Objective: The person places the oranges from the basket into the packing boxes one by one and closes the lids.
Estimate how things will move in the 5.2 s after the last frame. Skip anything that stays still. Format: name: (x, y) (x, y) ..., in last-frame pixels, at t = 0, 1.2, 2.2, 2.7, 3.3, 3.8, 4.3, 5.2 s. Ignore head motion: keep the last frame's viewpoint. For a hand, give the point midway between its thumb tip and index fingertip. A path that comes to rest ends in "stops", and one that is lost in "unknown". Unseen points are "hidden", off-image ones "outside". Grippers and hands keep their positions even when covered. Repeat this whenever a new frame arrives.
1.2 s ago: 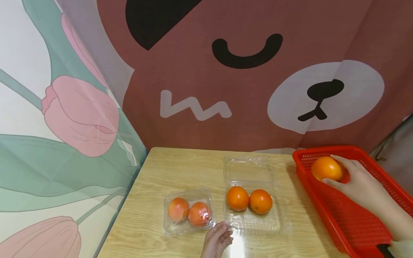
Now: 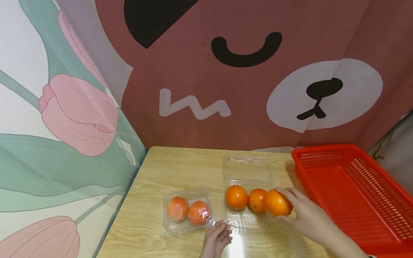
orange: (278, 203) (253, 214) stops
right hand: (277, 204) (253, 216) (251, 213) (253, 201) (254, 183) (257, 173) (262, 166) (269, 166)

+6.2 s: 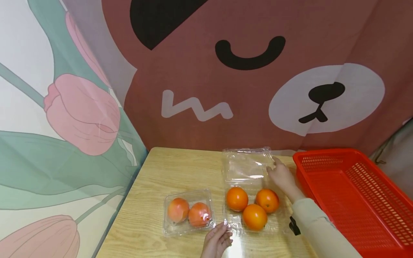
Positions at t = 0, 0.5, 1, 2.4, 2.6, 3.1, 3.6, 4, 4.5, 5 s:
large clear plastic clamshell box: (252, 196) (252, 194) (253, 197) (254, 207) (254, 208) (254, 208) (254, 208) (254, 208) (255, 208) hidden
right hand: (273, 162) (280, 163) (286, 174) (291, 226) (292, 229) (294, 231) (290, 227) stops

